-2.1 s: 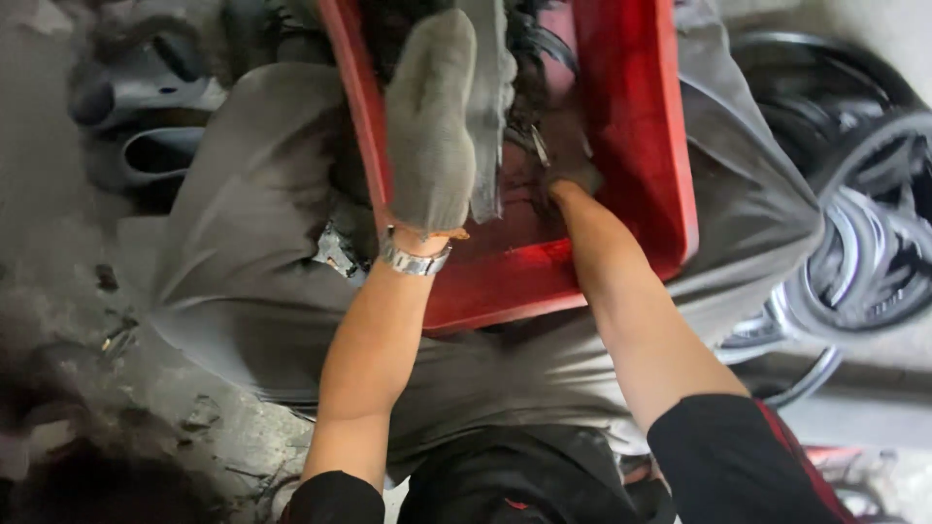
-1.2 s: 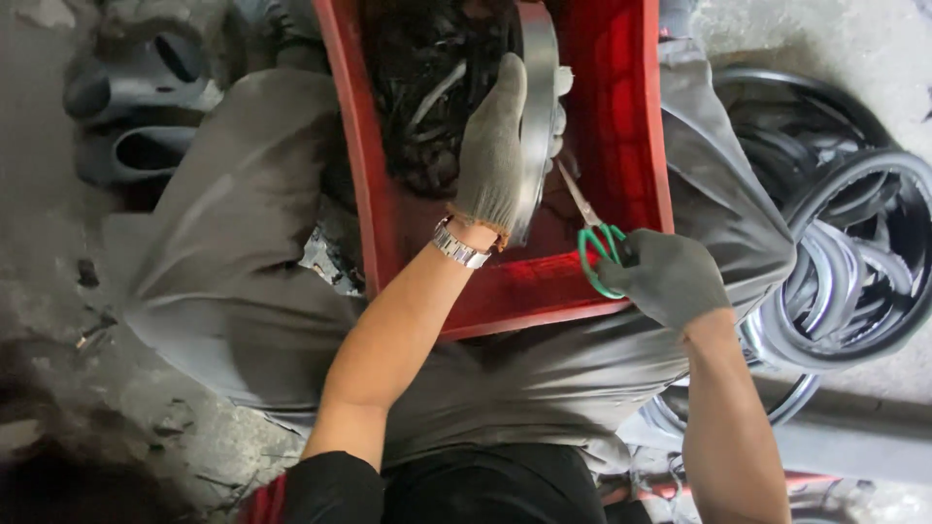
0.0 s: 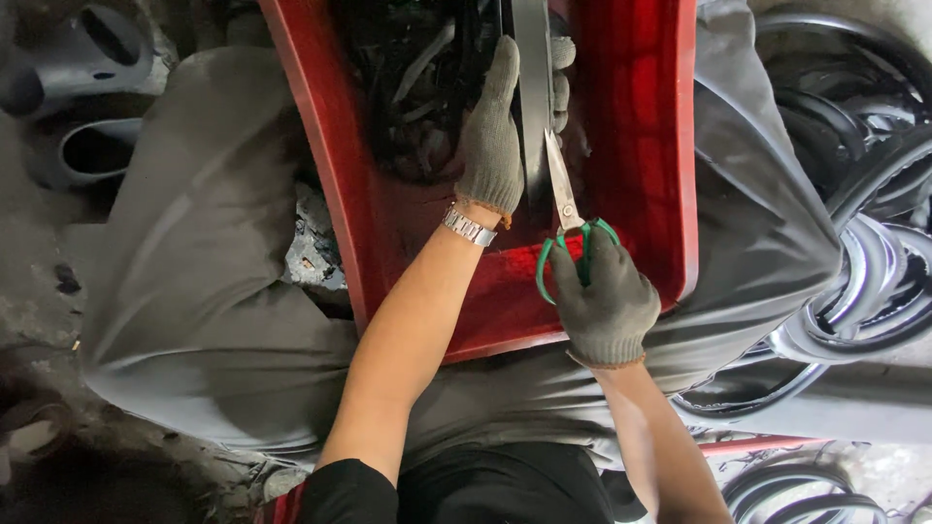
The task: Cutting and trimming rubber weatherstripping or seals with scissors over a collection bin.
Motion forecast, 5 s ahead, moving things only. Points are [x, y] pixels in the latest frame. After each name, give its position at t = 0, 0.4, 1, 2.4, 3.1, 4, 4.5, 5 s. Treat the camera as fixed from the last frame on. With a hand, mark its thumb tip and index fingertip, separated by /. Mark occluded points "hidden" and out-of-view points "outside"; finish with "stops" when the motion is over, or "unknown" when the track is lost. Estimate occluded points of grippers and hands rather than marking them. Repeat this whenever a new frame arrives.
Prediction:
green-handled scissors: [569, 218] [564, 213] [565, 229] [570, 208] [554, 215] [566, 200] [559, 222] [564, 207]
left hand: [503, 43]/[560, 56] [503, 49]/[560, 61] [497, 50]/[560, 65] [520, 72]/[573, 81] [494, 50]/[545, 70] [516, 78]/[566, 83] [510, 65]/[559, 84] [518, 65]/[571, 73]
right hand: [554, 251]/[589, 230] [548, 244]/[578, 234] [558, 257]/[584, 239] [549, 237]/[577, 225] [538, 248]/[574, 227] [545, 230]/[573, 223] [540, 252]/[577, 237] [544, 239]/[571, 231]

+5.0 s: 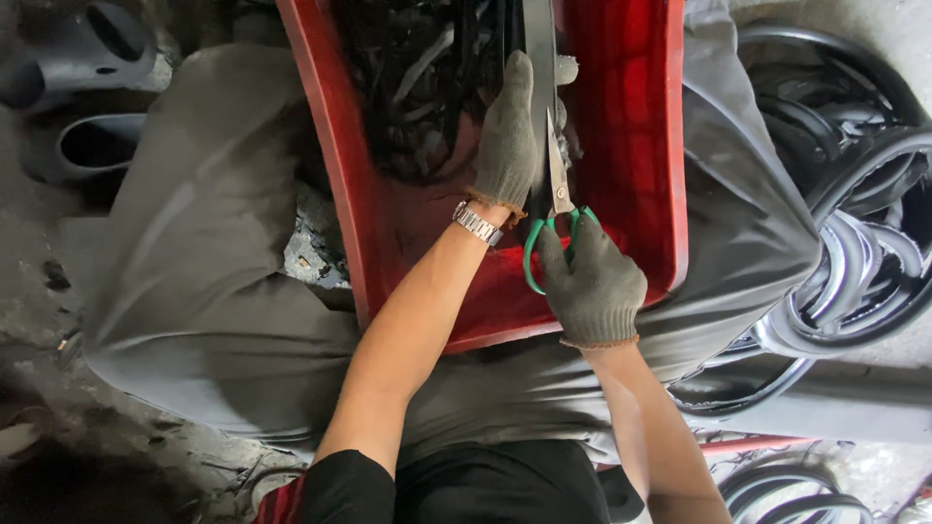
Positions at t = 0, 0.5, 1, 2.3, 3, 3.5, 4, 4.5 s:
green-handled scissors: [561, 201] [573, 185] [564, 211] [558, 183] [567, 175] [559, 215] [557, 202] [565, 185]
left hand: [519, 63]/[567, 74] [521, 82]/[542, 74] [518, 31]/[570, 23] [518, 69]/[552, 61] [526, 81]/[551, 71] [508, 56]/[549, 74] [516, 67]/[550, 70] [524, 78]/[556, 96]
right hand: [542, 231]/[568, 224] [558, 217]/[580, 222] [546, 240]/[567, 232] [540, 213]/[566, 210] [553, 203]/[574, 204] [544, 242]/[563, 235] [540, 230]/[564, 225] [545, 213]/[570, 214]

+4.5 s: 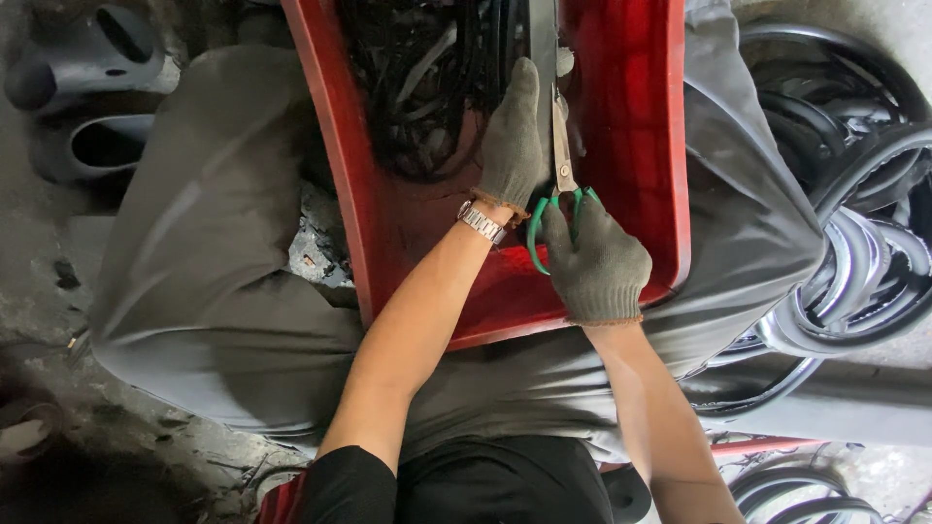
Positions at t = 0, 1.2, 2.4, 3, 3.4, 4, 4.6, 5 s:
green-handled scissors: [565, 179] [547, 186] [555, 183] [551, 193] [554, 183] [556, 179] [545, 201] [544, 203]
black rubber seal ring: [543, 84] [525, 85] [528, 88] [524, 87] [531, 83] [532, 83] [510, 93] [522, 86]
left hand: [523, 71]/[556, 89] [492, 5]/[542, 24] [505, 48]/[528, 32] [497, 45]/[538, 57] [504, 48]/[546, 53] [507, 57]/[535, 60] [484, 30]/[531, 50] [490, 27]/[529, 41]
right hand: [545, 208]/[571, 208] [535, 218]/[562, 202] [540, 213]/[563, 211] [536, 223]/[559, 217] [537, 216]/[560, 210] [541, 212]/[563, 209] [536, 229]/[554, 225] [529, 231]/[557, 218]

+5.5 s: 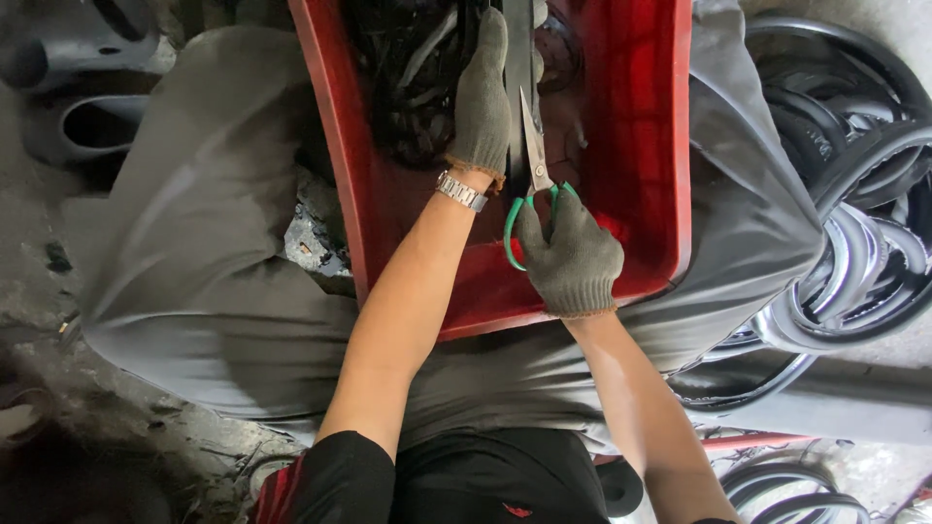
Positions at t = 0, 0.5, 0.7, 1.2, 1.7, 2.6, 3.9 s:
green-handled scissors: [540, 178] [543, 177] [545, 175] [553, 172] [557, 166] [538, 190] [557, 174]
left hand: [493, 21]/[531, 37] [501, 31]/[539, 48] [502, 39]/[522, 21] [512, 59]/[528, 41] [514, 57]/[520, 42] [485, 23]/[522, 34] [508, 45]/[540, 71]
right hand: [523, 208]/[550, 204] [526, 207]/[550, 205] [528, 206]/[551, 202] [536, 201]/[555, 196] [541, 195]/[564, 201] [522, 219]/[545, 214] [541, 202]/[562, 208]

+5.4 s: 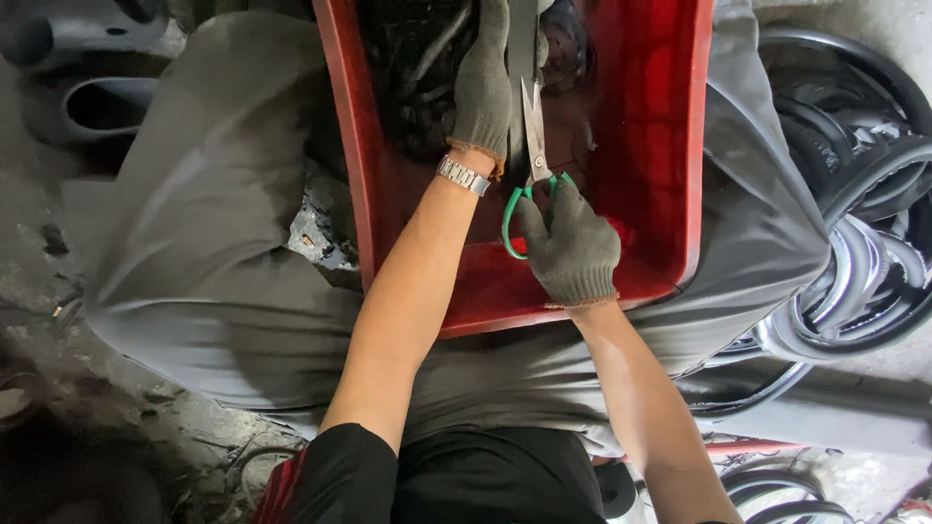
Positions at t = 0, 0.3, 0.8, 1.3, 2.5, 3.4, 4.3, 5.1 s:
green-handled scissors: [539, 167] [539, 165] [544, 167] [550, 165] [540, 174] [549, 171] [552, 169] [553, 192]
left hand: outside/[536, 29] [492, 5]/[534, 36] [498, 10]/[540, 30] [504, 23]/[532, 9] outside/[536, 32] [514, 18]/[548, 21] [511, 30]/[516, 11] [505, 10]/[549, 36]
right hand: [521, 199]/[548, 194] [522, 198]/[545, 193] [527, 198]/[550, 192] [532, 196]/[554, 193] [523, 203]/[547, 199] [532, 200]/[553, 196] [536, 198]/[557, 197] [545, 216]/[558, 222]

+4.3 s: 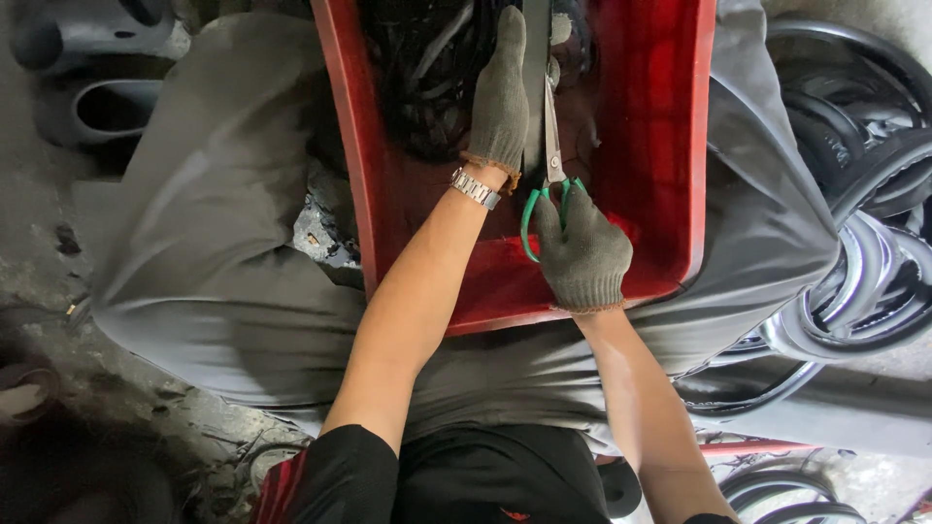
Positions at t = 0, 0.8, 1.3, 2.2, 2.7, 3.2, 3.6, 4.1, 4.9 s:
green-handled scissors: [555, 170] [556, 194] [551, 174] [555, 167] [559, 168] [554, 173] [558, 171] [560, 168] [561, 186]
left hand: [513, 32]/[518, 12] [505, 13]/[551, 37] [504, 16]/[528, 11] [515, 32]/[546, 44] [514, 32]/[554, 45] [516, 32]/[521, 10] [525, 35]/[537, 20] [530, 46]/[526, 29] [509, 27]/[536, 32]
right hand: [538, 200]/[560, 198] [547, 219]/[560, 224] [536, 203]/[559, 199] [540, 194]/[561, 195] [545, 196]/[563, 199] [538, 202]/[559, 197] [540, 200]/[561, 198] [545, 196]/[566, 202] [546, 213]/[566, 218]

